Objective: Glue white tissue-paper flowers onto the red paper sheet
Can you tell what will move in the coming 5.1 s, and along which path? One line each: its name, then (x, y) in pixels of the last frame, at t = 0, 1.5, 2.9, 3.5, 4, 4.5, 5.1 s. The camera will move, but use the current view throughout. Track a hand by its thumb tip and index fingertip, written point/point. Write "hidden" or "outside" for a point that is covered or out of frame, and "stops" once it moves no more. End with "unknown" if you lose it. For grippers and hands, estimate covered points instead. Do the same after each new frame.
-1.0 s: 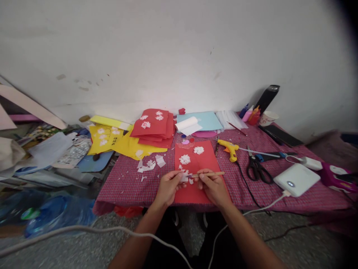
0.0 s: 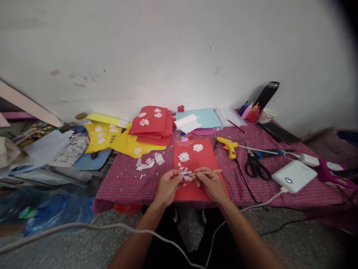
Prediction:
thin wooden stick: hidden (205, 177) (205, 175) (211, 170) (211, 170) (210, 170) (208, 172)
white tissue-paper piece: (159, 158) (159, 158) (159, 158) (159, 158) (159, 158) (158, 157) (183, 176)
left hand: (185, 175)/(183, 173) (186, 180)/(188, 182) (187, 183)/(188, 185) (179, 172)/(181, 171) (159, 163)/(161, 160) (158, 164)/(161, 165) (185, 174)/(182, 175)

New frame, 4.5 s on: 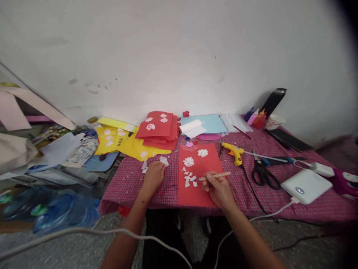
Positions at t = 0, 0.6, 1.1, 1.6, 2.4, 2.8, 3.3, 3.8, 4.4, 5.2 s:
thin wooden stick: (215, 176) (214, 178) (212, 178) (212, 178) (211, 178) (210, 178) stops
white tissue-paper piece: (164, 161) (188, 180) (192, 181) (192, 182) (193, 183) (193, 183) (195, 184) (195, 184) (195, 184) (195, 187)
left hand: (163, 168)/(166, 169) (190, 179)/(187, 180) (192, 181)/(192, 179) (191, 182)/(192, 180) (191, 183)/(193, 180) (192, 185)/(194, 181) (192, 184)/(193, 181) (192, 186)/(195, 184) (192, 188)/(196, 186) (192, 192)/(197, 187)
right hand: (208, 175)/(207, 178) (205, 178)/(204, 177) (203, 178)/(202, 178) (202, 178)/(201, 179) (201, 180)/(200, 181) (201, 181)/(200, 182) (200, 184)/(198, 182) (200, 183)/(198, 184) (200, 182)/(198, 186) (199, 184)/(199, 188)

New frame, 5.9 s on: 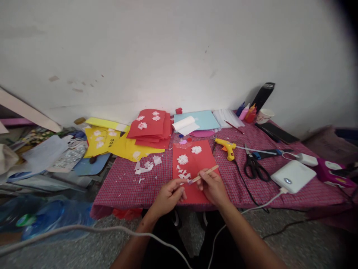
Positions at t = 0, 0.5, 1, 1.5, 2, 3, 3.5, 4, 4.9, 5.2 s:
white tissue-paper piece: (157, 160) (157, 160) (157, 160) (156, 159) (178, 173) (180, 176) (181, 175) (181, 177) (186, 180) (185, 180)
left hand: (182, 188)/(186, 181) (175, 170)/(180, 167) (155, 165)/(156, 164) (155, 162)/(157, 165) (177, 175)/(175, 175) (183, 180)/(180, 179) (183, 179)/(182, 177) (183, 182)/(182, 176) (186, 181)/(188, 178) (187, 182)/(189, 177)

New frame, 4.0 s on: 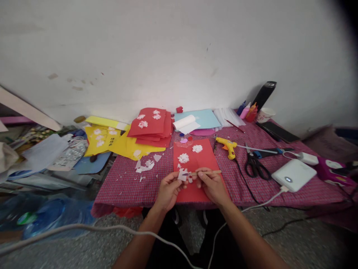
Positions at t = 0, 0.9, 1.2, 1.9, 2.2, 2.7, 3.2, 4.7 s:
thin wooden stick: (205, 173) (205, 173) (205, 173) (203, 175) (203, 177) (201, 180) (201, 178) (208, 171)
white tissue-paper piece: (182, 175) (187, 178) (186, 179) (190, 183) (190, 184) (189, 187) (188, 188) hidden
left hand: (184, 180)/(184, 175) (188, 180)/(189, 176) (188, 180)/(190, 176) (192, 186)/(199, 185) (192, 188)/(197, 186) (190, 192)/(197, 187) (189, 193)/(195, 182) (176, 167)/(180, 162)
right hand: (199, 173)/(195, 174) (199, 173)/(197, 172) (198, 175)/(196, 176) (196, 179)/(195, 180) (197, 180)/(195, 179) (193, 183)/(195, 187) (195, 184)/(193, 183) (205, 169)/(204, 172)

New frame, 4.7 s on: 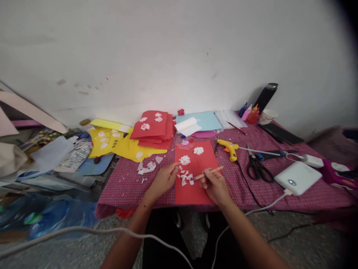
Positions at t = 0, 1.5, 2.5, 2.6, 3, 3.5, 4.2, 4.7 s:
thin wooden stick: (209, 173) (209, 177) (205, 176) stops
white tissue-paper piece: (159, 159) (172, 169) (182, 177) (182, 178) (184, 178) (188, 180) stops
left hand: (177, 169)/(181, 164) (173, 171)/(170, 173) (183, 180)/(183, 176) (182, 181)/(184, 175) (182, 179)/(184, 177) (185, 181)/(187, 180) (186, 182)/(188, 180) (186, 184)/(188, 180)
right hand: (206, 171)/(205, 174) (202, 176)/(201, 175) (198, 178)/(196, 176) (198, 178)/(196, 176) (198, 178)/(196, 176) (196, 177)/(194, 181) (196, 179)/(194, 183) (196, 180)/(193, 179)

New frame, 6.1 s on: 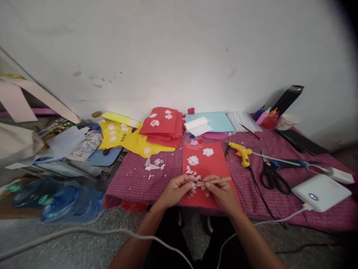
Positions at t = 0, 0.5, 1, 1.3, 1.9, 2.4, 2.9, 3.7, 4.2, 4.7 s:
thin wooden stick: (215, 182) (222, 176) (221, 175) (220, 175) (216, 190) (225, 197) (222, 197) (215, 168) (223, 159) hidden
left hand: (193, 185)/(196, 182) (188, 173)/(191, 169) (189, 154)/(193, 152) (188, 141)/(191, 140) (184, 140)/(186, 139) (187, 143)/(189, 142) (185, 146)/(189, 145) (183, 149)/(185, 152) stops
right hand: (205, 183)/(204, 182) (216, 175)/(214, 174) (216, 175)/(214, 174) (216, 173)/(214, 176) (212, 192)/(207, 189) (224, 199)/(216, 186) (221, 199)/(213, 186) (210, 177)/(207, 167) (226, 169)/(220, 162) (233, 162)/(223, 156)

